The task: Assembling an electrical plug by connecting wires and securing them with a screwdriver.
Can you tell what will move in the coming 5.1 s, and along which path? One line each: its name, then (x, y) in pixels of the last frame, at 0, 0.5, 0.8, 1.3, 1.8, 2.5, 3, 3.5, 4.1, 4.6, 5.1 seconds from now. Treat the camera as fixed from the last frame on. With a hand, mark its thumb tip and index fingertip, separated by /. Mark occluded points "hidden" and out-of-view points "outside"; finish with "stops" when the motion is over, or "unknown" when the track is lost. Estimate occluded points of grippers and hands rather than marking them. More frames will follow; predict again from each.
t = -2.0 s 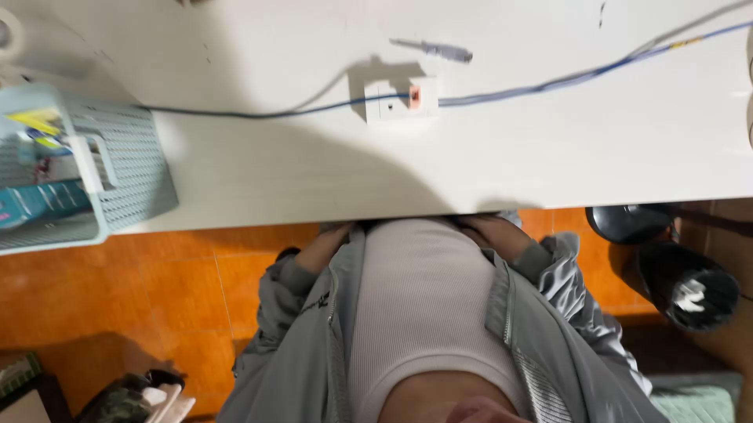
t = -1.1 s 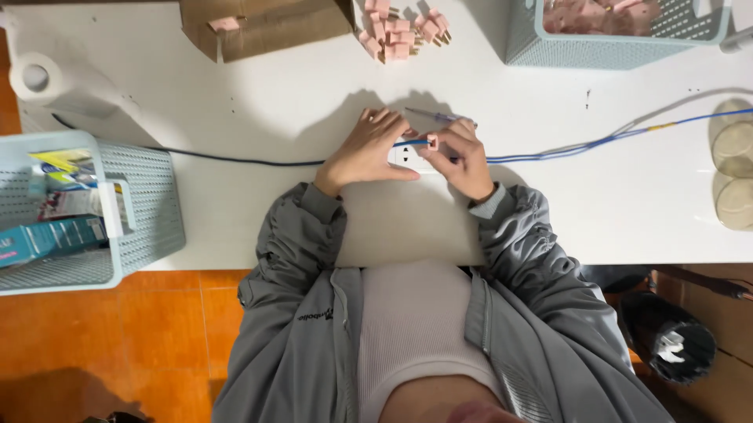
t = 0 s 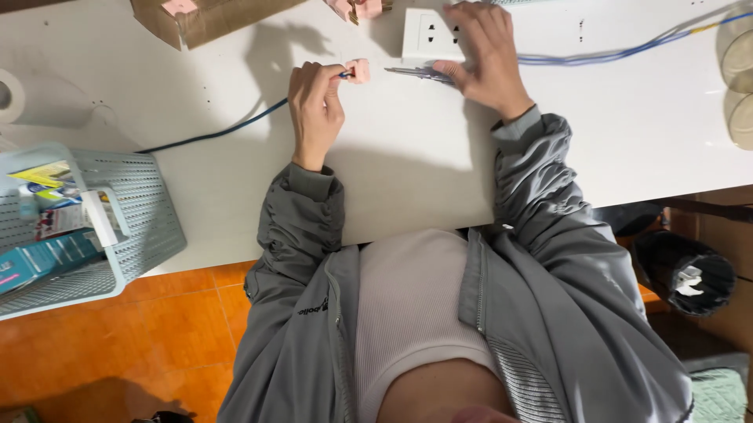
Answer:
pink two-pin plug: (358, 72) (354, 71) (388, 90) (386, 101) (405, 104) (404, 108) (408, 107) (399, 104) stops
clear-handled screwdriver: (424, 74) (425, 77) (426, 73) (399, 107) (448, 76) (419, 94) (417, 86) (399, 98) (408, 100) (407, 101) (401, 104)
dark blue cable: (229, 129) (231, 122) (250, 118) (240, 107) (249, 135) (245, 136) (248, 137) stops
left hand: (333, 75)/(343, 74) (341, 67)/(342, 84) (378, 81)/(380, 93) (388, 99)/(385, 90) (398, 109)/(389, 98) (400, 110)/(388, 105) (402, 113)/(388, 105) (401, 116)/(388, 104) stops
right hand: (430, 65)/(448, 10) (431, 76)/(441, 72) (407, 82)/(394, 81) (393, 103)/(389, 84) (441, 74)/(451, 75) (419, 99)/(427, 76) (414, 90)/(426, 68) (386, 108)/(394, 81) (406, 103)/(399, 85) (403, 106)/(398, 92) (398, 111)/(396, 92)

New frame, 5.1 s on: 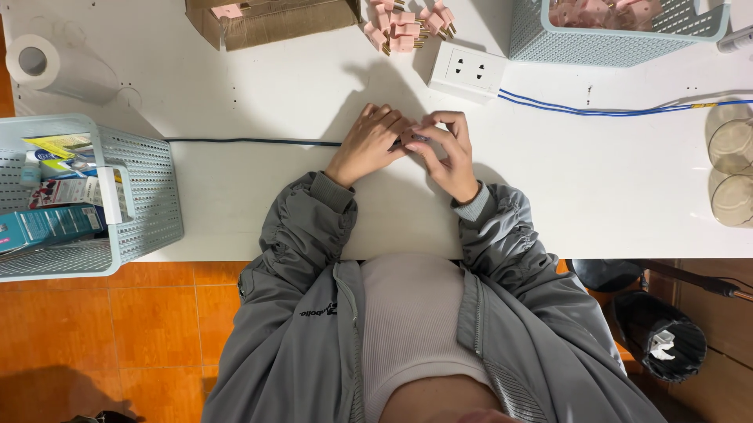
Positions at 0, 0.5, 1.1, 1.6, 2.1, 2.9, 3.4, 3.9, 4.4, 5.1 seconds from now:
pink two-pin plug: (409, 136) (410, 137) (411, 136) (407, 125) (381, 102) (407, 145) stops
pink plug cover: hidden hidden hidden hidden hidden (418, 131) (439, 114) stops
clear-handled screwdriver: (421, 133) (425, 131) (425, 130) (472, 129) (453, 137) (456, 134) (459, 116) (456, 121) (461, 126) (438, 141)
dark blue cable: (271, 141) (269, 141) (270, 140) (268, 121) (249, 123) (269, 136) stops
left hand: (417, 148)/(404, 132) (416, 146)/(404, 132) (416, 147)/(408, 130) (405, 122)/(403, 120) (362, 92)/(363, 104) (402, 155)/(408, 124) (409, 148)/(410, 136) (411, 141)/(407, 130) (405, 135)/(392, 118) (401, 151)/(400, 140)
right hand: (416, 139)/(418, 122) (423, 135)/(422, 115) (426, 135)/(425, 115) (452, 117)/(462, 96) (415, 138)/(408, 130) (419, 143)/(425, 123) (456, 117)/(455, 100) (451, 122)/(464, 110) (444, 124)/(439, 120) (410, 144)/(415, 139)

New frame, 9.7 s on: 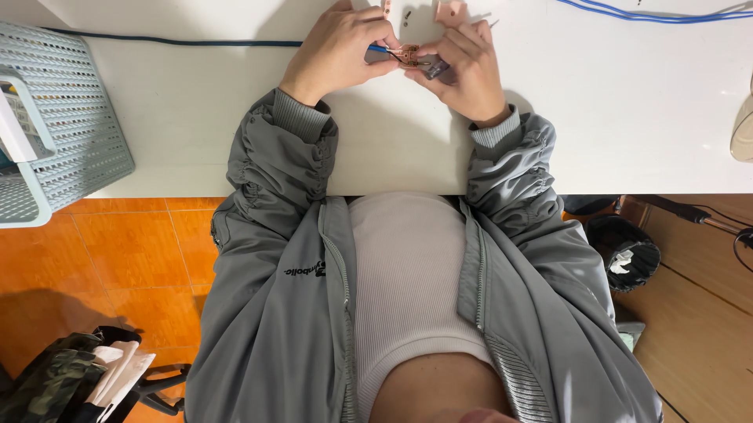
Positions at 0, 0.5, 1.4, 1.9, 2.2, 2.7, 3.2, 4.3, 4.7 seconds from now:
pink plug cover: (449, 12) (449, 12) (449, 12) (449, 12) (449, 12) (449, 12) (449, 12) (445, 14) (409, 48)
clear-handled screwdriver: (448, 59) (451, 57) (489, 17) (467, 30) (464, 32) (462, 30) (446, 42) (477, 30) (449, 51)
dark blue cable: (218, 43) (217, 43) (228, 37) stops
left hand: (393, 59)/(392, 49) (397, 62)/(398, 43) (407, 53)/(403, 27) (417, 61)/(407, 49) (415, 64)/(406, 50) (414, 61)/(404, 51) (418, 57)/(404, 52) (400, 24)/(391, 21) (405, 20)/(397, 27)
right hand: (404, 72)/(418, 55) (408, 65)/(417, 44) (473, 19)/outside (464, 39)/(495, 5) (465, 41)/(478, 14) (465, 40)/(476, 11) (423, 47)/(443, 32) (443, 28)/(458, 5) (408, 68)/(417, 38)

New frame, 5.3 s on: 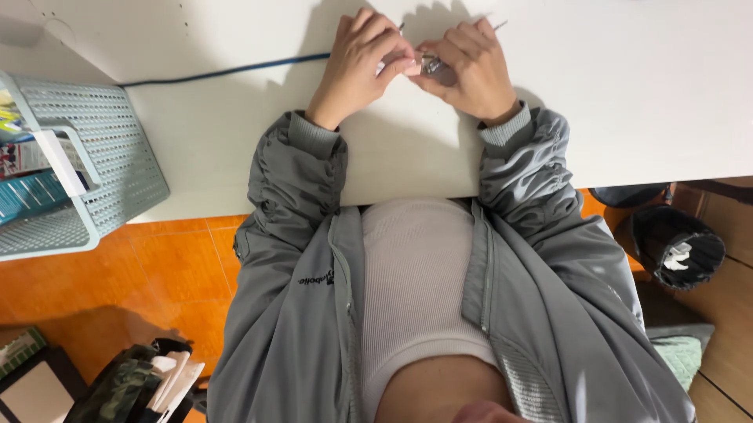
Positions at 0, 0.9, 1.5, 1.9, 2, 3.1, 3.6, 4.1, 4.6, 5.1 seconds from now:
pink two-pin plug: (412, 63) (393, 12) outside (411, 8) (411, 11) outside outside outside (392, 1) (394, 1)
clear-handled screwdriver: (449, 55) (457, 32) (428, 41) (441, 44) (444, 48) (489, 13) (432, 18) (429, 24) (435, 19) (436, 18)
left hand: (420, 66)/(402, 59) (384, 25)/outside (385, 16)/outside (407, 35)/(417, 14) (407, 33)/(417, 14) (376, 14)/(386, 4) outside (370, 4)/outside (391, 23)/(384, 17) (391, 23)/(383, 20)
right hand: (407, 73)/(422, 50) (417, 34)/(432, 5) (420, 27)/(408, 29) (429, 52)/(416, 29) (433, 53)/(420, 28) (491, 10)/outside (434, 26)/(434, 11) (433, 28)/(433, 16) (433, 27)/(447, 19) (435, 23)/(439, 13)

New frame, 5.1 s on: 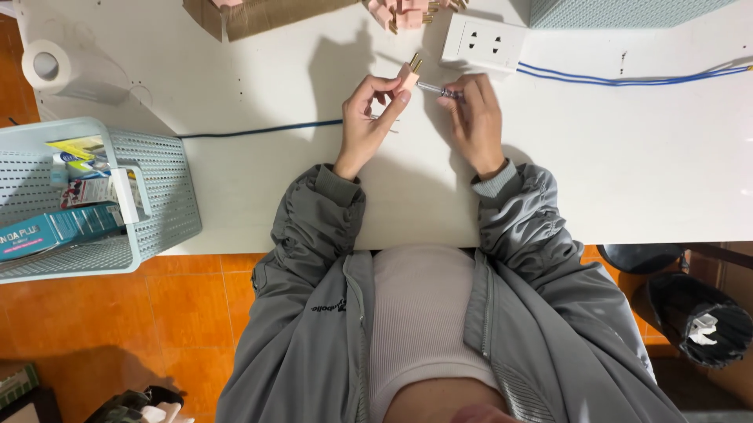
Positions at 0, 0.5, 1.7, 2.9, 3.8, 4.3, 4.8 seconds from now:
pink two-pin plug: (408, 79) (408, 79) (401, 79) (372, 59) hidden hidden hidden
clear-handled screwdriver: (442, 92) (438, 91) (435, 102) hidden hidden hidden (429, 109)
left hand: (405, 95)/(399, 92) (404, 93)/(399, 89) (398, 93)/(395, 91) (359, 74)/(363, 71) (290, 35)/(283, 12) (298, 44)/(292, 26) (387, 126)/(378, 118)
right hand: (441, 95)/(445, 88) (448, 94)/(441, 86) (433, 110)/(439, 107) (368, 73)/(371, 54) (300, 58)/(304, 51) (319, 37)/(323, 24) (448, 116)/(436, 108)

